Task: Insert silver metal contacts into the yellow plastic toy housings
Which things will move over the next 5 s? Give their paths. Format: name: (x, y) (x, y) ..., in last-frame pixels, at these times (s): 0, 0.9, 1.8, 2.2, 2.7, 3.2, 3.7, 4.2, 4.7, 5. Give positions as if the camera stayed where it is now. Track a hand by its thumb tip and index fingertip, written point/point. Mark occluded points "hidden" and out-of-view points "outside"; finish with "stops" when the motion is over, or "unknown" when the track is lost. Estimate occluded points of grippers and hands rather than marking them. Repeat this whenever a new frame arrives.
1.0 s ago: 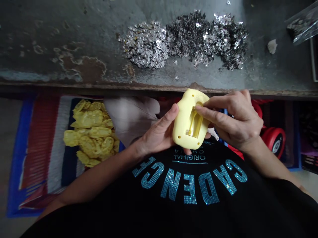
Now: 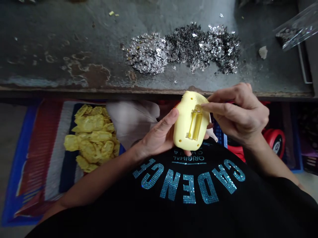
yellow plastic toy housing: (191, 121) (191, 120) (203, 113) (208, 104) (159, 112) (149, 100) (155, 100) (151, 101) (155, 101) (158, 103)
left hand: (180, 109)/(204, 105) (179, 108)/(201, 102) (202, 135)/(199, 105) (204, 125)/(209, 109) (151, 110)/(160, 91) (123, 87)/(157, 89) (130, 90)/(159, 87) (127, 93)/(153, 87) (131, 91)/(162, 91) (132, 92)/(163, 91)
right hand: (210, 110)/(200, 110) (206, 114)/(197, 112) (201, 116)/(212, 82) (203, 113)/(217, 84) (173, 105)/(167, 82) (198, 73)/(194, 70) (201, 69)/(200, 70) (192, 67)/(191, 71) (206, 81)/(204, 82) (197, 80)/(197, 77)

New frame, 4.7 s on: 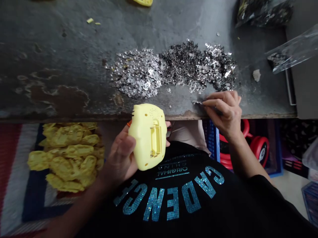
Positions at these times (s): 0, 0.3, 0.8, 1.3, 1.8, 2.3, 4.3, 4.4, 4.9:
yellow plastic toy housing: (149, 136) (153, 136) (159, 140) (175, 156) (180, 166) (185, 164) hidden hidden hidden
yellow plastic toy housing: (143, 2) (143, 2) (143, 2) (143, 2) (143, 2) (143, 2) (181, 155) (181, 163) (160, 144)
small silver metal contact: (197, 102) (199, 103) (188, 112) (185, 143) (188, 152) hidden hidden hidden hidden
left hand: (119, 134)/(156, 118) (121, 132)/(158, 118) (142, 126)/(170, 119) (174, 145)/(194, 131) (178, 155)/(192, 142) (181, 165)/(187, 133) unknown
right hand: (204, 104)/(201, 105) (194, 102)/(194, 98) (189, 110)/(186, 110) (189, 150)/(186, 143) (195, 158)/(186, 153) (195, 159)/(190, 139) (194, 157)/(189, 145) (194, 173)/(190, 161) (197, 102)/(195, 104)

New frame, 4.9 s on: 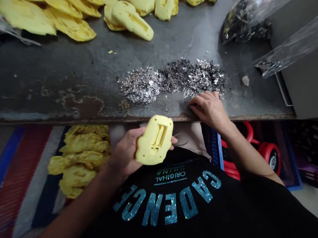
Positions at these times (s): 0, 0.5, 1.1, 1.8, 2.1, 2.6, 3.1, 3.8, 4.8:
yellow plastic toy housing: (155, 140) (160, 134) (164, 146) (165, 158) (164, 160) (165, 161) (167, 158) (173, 161) (179, 159)
small silver metal contact: hidden (193, 109) (181, 125) (181, 131) (181, 133) (183, 132) (187, 134) hidden hidden
left hand: (149, 126)/(171, 130) (152, 124)/(174, 125) (159, 127)/(184, 130) (165, 133)/(187, 140) (166, 134)/(189, 144) (168, 133)/(190, 142) (167, 136)/(187, 137) (171, 142)/(183, 130) (181, 140)/(187, 128)
right hand: (191, 106)/(190, 108) (198, 108)/(195, 109) (185, 131)/(182, 128) (186, 142)/(177, 135) (187, 144)/(177, 139) (192, 136)/(178, 134) (188, 136)/(185, 131) (187, 143)/(188, 128) (189, 142)/(188, 129)

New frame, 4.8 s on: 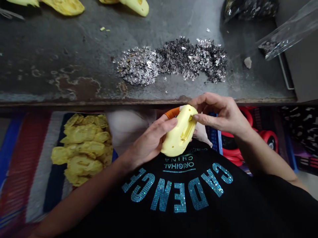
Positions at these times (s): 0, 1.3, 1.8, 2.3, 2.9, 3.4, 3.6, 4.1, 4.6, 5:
yellow plastic toy housing: (180, 131) (192, 131) (160, 132) (121, 112) (151, 120) (150, 122) (152, 122) (161, 123) (170, 126) (173, 128)
small silver metal contact: hidden hidden hidden hidden hidden (172, 88) (171, 91) (168, 105) (177, 115) (177, 117)
left hand: (181, 116)/(187, 110) (182, 150)/(186, 109) (148, 155)/(150, 111) (105, 120)/(134, 97) (131, 109)/(160, 101) (128, 111)/(157, 102) (131, 110)/(160, 103) (148, 107)/(170, 106) (161, 111)/(183, 112) (164, 110)/(184, 109)
right hand: (190, 120)/(188, 109) (203, 125)/(206, 106) (164, 123)/(167, 119) (167, 98)/(165, 99) (170, 90)/(169, 92) (178, 88)/(173, 88) (171, 87)/(169, 89) (166, 109)/(171, 108) (177, 121)/(176, 120) (177, 123)/(177, 117)

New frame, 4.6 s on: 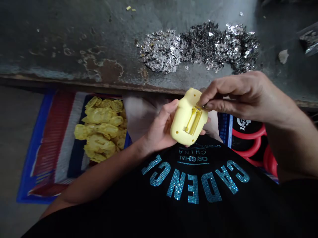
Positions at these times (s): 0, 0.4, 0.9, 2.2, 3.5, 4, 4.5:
yellow plastic toy housing: (189, 118) (192, 120) (195, 120) (197, 114) (187, 97) (172, 103) (162, 100)
left hand: (184, 101)/(203, 105) (188, 100)/(205, 102) (189, 99)/(203, 99) (190, 107)/(197, 99) (183, 85)/(191, 87) (164, 93)/(178, 92) (152, 89)/(171, 90)
right hand: (201, 113)/(201, 111) (200, 115)/(201, 109) (202, 107)/(203, 101) (201, 111)/(200, 89) (226, 80)/(224, 83) (202, 69)/(196, 65) (207, 72)/(205, 74)

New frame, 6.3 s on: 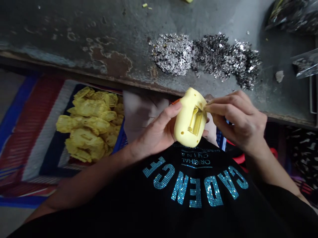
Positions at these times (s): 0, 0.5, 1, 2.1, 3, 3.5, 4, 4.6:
yellow plastic toy housing: (190, 118) (197, 120) (203, 118) hidden hidden hidden hidden hidden
yellow plastic toy housing: outside outside outside outside (200, 106) (201, 106) (203, 116) (205, 120)
small silver metal contact: hidden hidden hidden hidden hidden (225, 92) (219, 98) (216, 104)
left hand: (184, 99)/(200, 103) (193, 115)/(198, 99) (198, 138)/(197, 109) unknown
right hand: (210, 114)/(203, 112) (205, 118)/(205, 99) (201, 118)/(210, 94) (169, 8)/outside (228, 92)/(227, 92) (228, 94)/(224, 94) (221, 104)/(219, 101) (220, 109)/(217, 105)

